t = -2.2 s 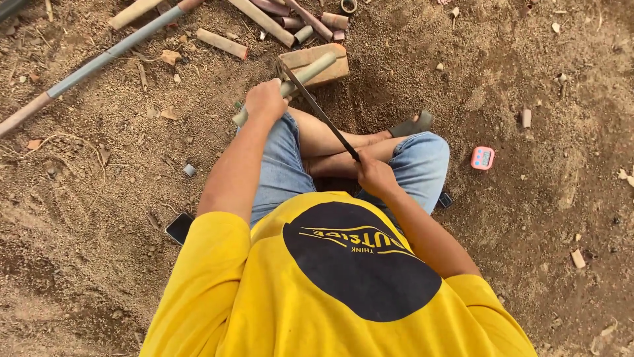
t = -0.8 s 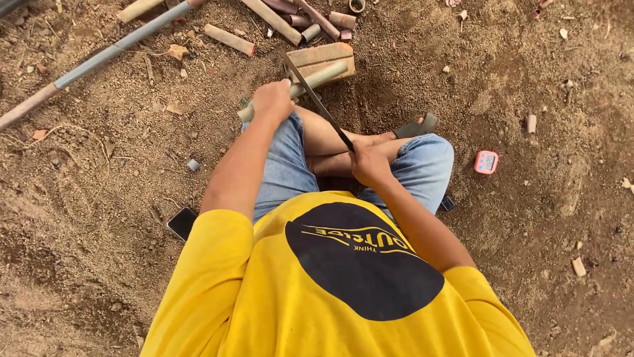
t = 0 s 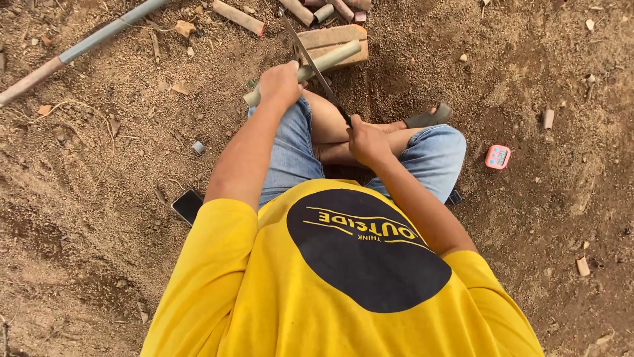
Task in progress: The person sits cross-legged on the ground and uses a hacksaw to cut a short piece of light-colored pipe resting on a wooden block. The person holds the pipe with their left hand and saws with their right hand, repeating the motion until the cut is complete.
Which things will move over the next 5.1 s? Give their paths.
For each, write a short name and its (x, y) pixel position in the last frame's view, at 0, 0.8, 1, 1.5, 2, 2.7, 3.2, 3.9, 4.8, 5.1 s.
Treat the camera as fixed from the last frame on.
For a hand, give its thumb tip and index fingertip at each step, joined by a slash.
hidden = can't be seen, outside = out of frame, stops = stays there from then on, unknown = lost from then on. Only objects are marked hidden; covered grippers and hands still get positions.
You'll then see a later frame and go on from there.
light gray-green pipe: (302, 73) (302, 71) (302, 71) (300, 65) (307, 65) stops
dark hacksaw blade: (317, 72) (333, 94) (332, 86) (337, 91) (343, 94) (340, 95) (341, 92) (343, 95) (329, 67) (343, 93)
left hand: (300, 84)/(292, 79) (303, 81)/(291, 77) (302, 80)/(291, 75) (303, 73)/(291, 70) (307, 78)/(299, 68) (303, 80)/(296, 72) (304, 76)/(296, 67) stops
right hand: (351, 130)/(357, 126) (367, 151)/(370, 145) (366, 142)/(371, 138) (373, 145)/(375, 137) (369, 145)/(373, 142) (368, 148)/(372, 147) (366, 143)/(370, 141) (369, 145)/(373, 142) (352, 121)/(358, 120) (369, 143)/(372, 144)

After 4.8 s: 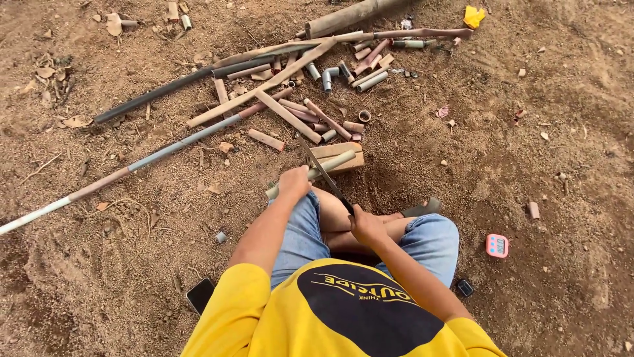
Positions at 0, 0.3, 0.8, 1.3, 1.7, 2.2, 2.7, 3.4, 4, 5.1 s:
dark hacksaw blade: (329, 178) (341, 197) (332, 184) (326, 175) (339, 191) (340, 195) (336, 189) (339, 195) (337, 195) (322, 181)
right hand: (351, 218)/(356, 217) (368, 238)/(371, 239) (355, 225)/(360, 222) (350, 216)/(356, 215) (365, 231)/(368, 226) (366, 238)/(371, 237) (360, 227)/(364, 225) (366, 236)/(371, 234) (360, 236)/(364, 234) (345, 222)/(351, 218)

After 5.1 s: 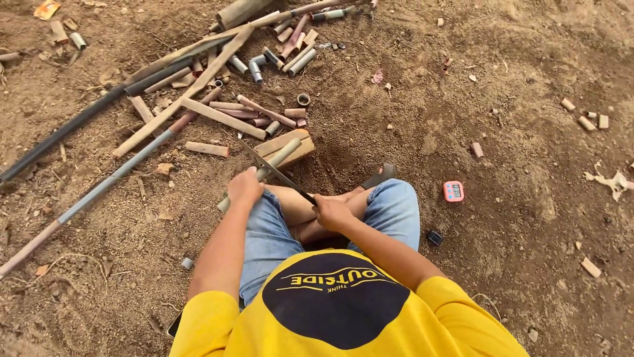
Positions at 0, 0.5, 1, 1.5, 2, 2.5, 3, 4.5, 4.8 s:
dark hacksaw blade: (279, 175) (275, 172) (291, 182) (296, 188) (294, 183) (281, 170) (284, 174) (288, 185) (290, 188)
right hand: (313, 209)/(319, 204) (308, 204)/(314, 201) (326, 211)/(329, 210) (334, 224)/(338, 220) (332, 220)/(334, 212) (320, 207)/(324, 202) (320, 208)/(325, 202) (328, 221)/(329, 213) (328, 219)/(329, 212)

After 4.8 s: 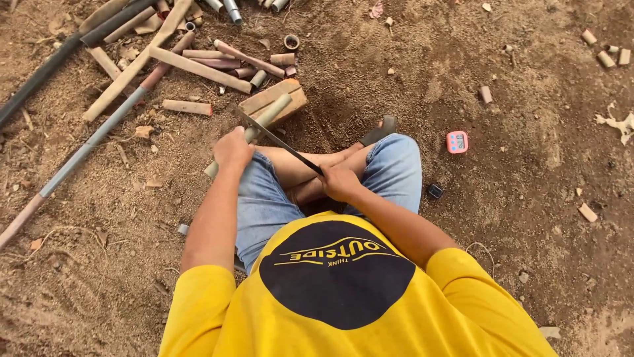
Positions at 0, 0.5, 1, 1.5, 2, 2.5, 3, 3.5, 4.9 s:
dark hacksaw blade: (282, 144) (296, 154) (288, 145) (273, 133) (267, 128) (288, 142) (299, 151) (283, 140) (290, 140)
right hand: (323, 177)/(324, 170) (336, 190)/(340, 184) (331, 181)/(336, 180) (316, 174)/(322, 168) (308, 169)/(315, 165) (326, 178)/(333, 175) (337, 186)/(345, 185) (323, 176)/(331, 172) (342, 181)/(327, 162)

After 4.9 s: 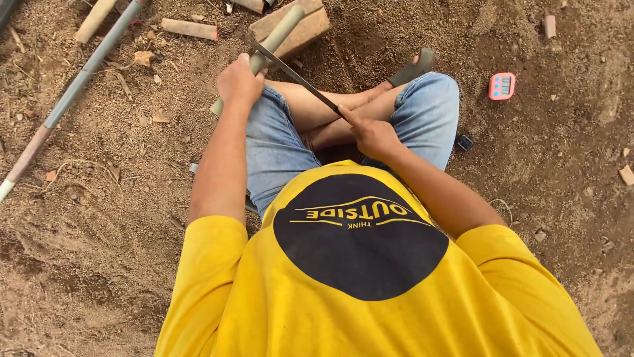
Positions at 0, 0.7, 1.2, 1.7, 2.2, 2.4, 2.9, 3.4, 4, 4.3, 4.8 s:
dark hacksaw blade: (298, 78) (292, 73) (306, 82) (307, 83) (282, 67) (306, 81) (287, 70) (289, 67) (277, 62) (295, 78) (297, 79)
left hand: (262, 69)/(249, 71) (260, 71)/(250, 65) (262, 72)/(255, 68) (260, 68)/(251, 66) (257, 72)/(249, 66) (257, 67)/(248, 62) (264, 70)/(250, 68) (275, 70)/(261, 70) (274, 74)/(256, 73) (271, 75)/(254, 76) (267, 72)/(253, 70)
right hand: (356, 130)/(341, 107) (345, 122)/(330, 97) (356, 133)/(343, 108) (349, 125)/(333, 103) (330, 115)/(312, 91) (355, 128)/(341, 106) (340, 122)/(324, 100) (336, 116)/(322, 89) (333, 116)/(317, 90) (350, 126)/(334, 103) (353, 134)/(338, 108)

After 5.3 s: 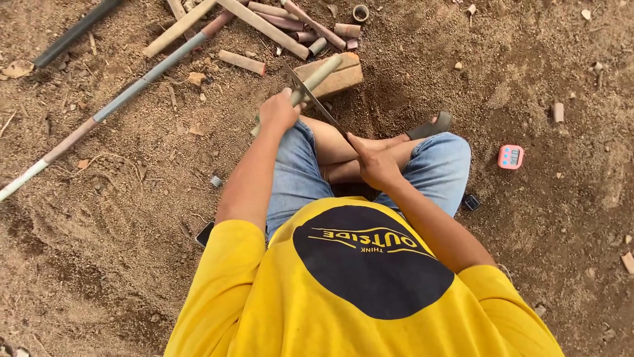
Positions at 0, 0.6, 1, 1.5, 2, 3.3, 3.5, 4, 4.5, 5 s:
dark hacksaw blade: (320, 106) (321, 106) (319, 106) (329, 117) (334, 117) (332, 117) (320, 107) (327, 112) (335, 117) (334, 119)
right hand: (358, 159)/(347, 135) (357, 154)/(350, 129) (350, 148)/(352, 142) (365, 157)/(370, 155) (376, 160)/(377, 153) (366, 157)/(372, 155) (345, 144)/(353, 144) (359, 150)/(353, 131) (379, 165)/(367, 144) (369, 164)/(364, 149)

